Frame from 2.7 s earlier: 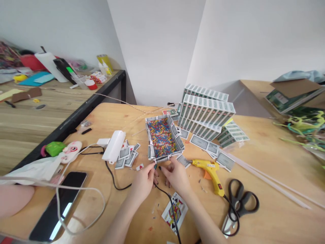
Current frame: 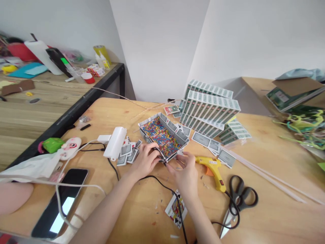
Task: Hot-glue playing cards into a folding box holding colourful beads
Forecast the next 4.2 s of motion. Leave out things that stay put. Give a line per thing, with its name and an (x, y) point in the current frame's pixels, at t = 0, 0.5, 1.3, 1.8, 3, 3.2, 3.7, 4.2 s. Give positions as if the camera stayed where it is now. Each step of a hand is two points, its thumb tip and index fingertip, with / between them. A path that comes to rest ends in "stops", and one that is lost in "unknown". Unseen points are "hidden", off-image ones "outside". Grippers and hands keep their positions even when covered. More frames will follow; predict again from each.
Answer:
playing-card box with colourful beads: (164, 137) (161, 136) (161, 135) (162, 134) (157, 137) stops
left hand: (158, 157)/(160, 157) (160, 157)/(160, 156) (158, 155)/(159, 157) (154, 154)/(157, 151) (162, 158)/(165, 157) (164, 160)/(167, 160) (165, 155)/(169, 155) (169, 151)/(169, 154)
right hand: (168, 164)/(178, 155) (170, 163)/(175, 153) (166, 163)/(172, 154) (164, 161)/(172, 154) (173, 160)/(180, 147) (174, 161)/(176, 151) (181, 171)/(178, 169) (193, 165)/(189, 165)

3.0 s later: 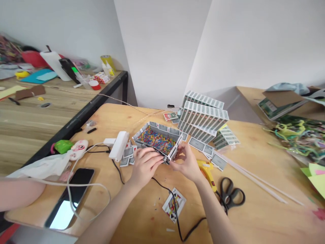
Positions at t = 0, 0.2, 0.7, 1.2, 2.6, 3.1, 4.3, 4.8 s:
yellow hot glue gun: (208, 171) (208, 171) (208, 171) (208, 171) (211, 162) (200, 159) (204, 158) (206, 156)
left hand: (161, 160)/(163, 158) (163, 162)/(165, 162) (164, 157)/(167, 157) (167, 154)/(168, 156) (170, 153)/(169, 154) stops
right hand: (170, 161)/(177, 151) (171, 163)/(174, 154) (178, 172)/(175, 170) (188, 167)/(184, 166) (202, 170)/(211, 175) (194, 163)/(199, 167) (196, 163)/(201, 169) (198, 162)/(206, 168)

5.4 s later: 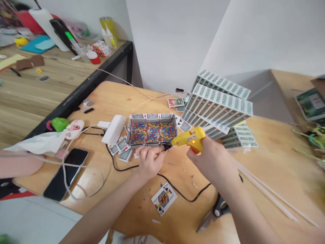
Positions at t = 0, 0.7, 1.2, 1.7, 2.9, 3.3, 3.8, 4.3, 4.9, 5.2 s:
yellow hot glue gun: (192, 138) (181, 143) (181, 145) (182, 144) (182, 137) (194, 134) (208, 159) (210, 162) stops
left hand: (165, 151)/(163, 156) (163, 152)/(164, 156) (163, 153)/(163, 158) (163, 153)/(164, 157) (163, 153)/(165, 157) (164, 151)/(165, 154) (167, 147)/(166, 136) (168, 148)/(165, 141) stops
right hand: (193, 149)/(199, 150) (185, 151)/(189, 150) (189, 154)/(188, 153) (191, 153)/(189, 154) (201, 146)/(194, 143) (206, 142)/(206, 140) (204, 165)/(213, 165) (189, 161)/(186, 155) (173, 156)/(168, 148) (172, 154)/(166, 148)

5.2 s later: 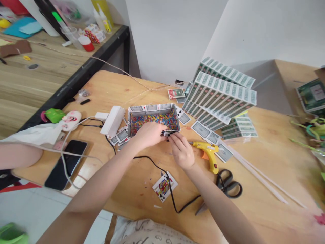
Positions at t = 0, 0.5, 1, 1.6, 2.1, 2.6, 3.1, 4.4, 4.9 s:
left hand: (165, 137)/(164, 135) (165, 135)/(163, 137) (166, 135)/(168, 130) (166, 134)/(166, 138) (164, 135)/(165, 138) (167, 136)/(163, 135) (165, 133)/(164, 136) stops
right hand: (172, 145)/(167, 139) (173, 139)/(166, 136) (173, 136)/(168, 138) (180, 137)/(174, 134) (178, 137)/(173, 134) (177, 136)/(174, 134) (176, 131)/(174, 136) stops

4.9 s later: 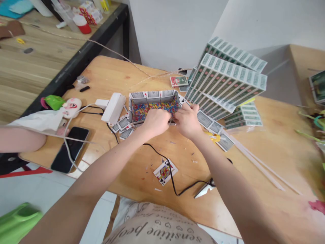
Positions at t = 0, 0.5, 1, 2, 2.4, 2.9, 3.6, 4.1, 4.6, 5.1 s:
playing-card box with colourful beads: (154, 108) (155, 108) (155, 107) (170, 118) (169, 120) (164, 122) (169, 120) (179, 121) (182, 127) (176, 122)
left hand: (167, 120)/(166, 122) (166, 123)/(170, 121) (171, 117)/(172, 120) (176, 117)/(180, 126) (179, 137)/(181, 144) (166, 140)/(158, 148) (172, 133)/(167, 138) (167, 113)/(155, 131) (179, 155)/(197, 135) (180, 150)/(182, 149)
right hand: (177, 119)/(176, 124) (187, 119)/(184, 116) (218, 155)/(213, 152) (192, 123)/(180, 118) (191, 132)/(185, 130) (187, 135)/(178, 131) (186, 139)/(177, 128) (183, 145)/(193, 123) (194, 149)/(196, 126) (194, 146)/(193, 128)

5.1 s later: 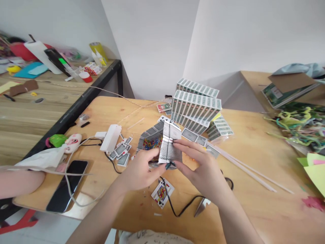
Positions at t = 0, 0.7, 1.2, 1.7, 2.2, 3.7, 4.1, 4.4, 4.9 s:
playing-card box with colourful beads: (160, 143) (160, 142) (160, 142) (156, 142) (157, 143) (158, 144) (159, 143) (158, 143) (150, 134)
left hand: (166, 165)/(168, 165) (167, 164)/(172, 159) (164, 162)/(167, 161) (165, 162)/(168, 158) (165, 162)/(168, 163) (165, 166)/(170, 168) (157, 160)/(160, 161) (152, 147)/(153, 142) unknown
right hand: (175, 160)/(172, 146) (177, 161)/(176, 145) (175, 161)/(177, 139) (173, 162)/(173, 140) (177, 164)/(174, 147) (176, 164)/(173, 153) (172, 153)/(175, 149) (173, 139)/(172, 143) (165, 131)/(163, 133)

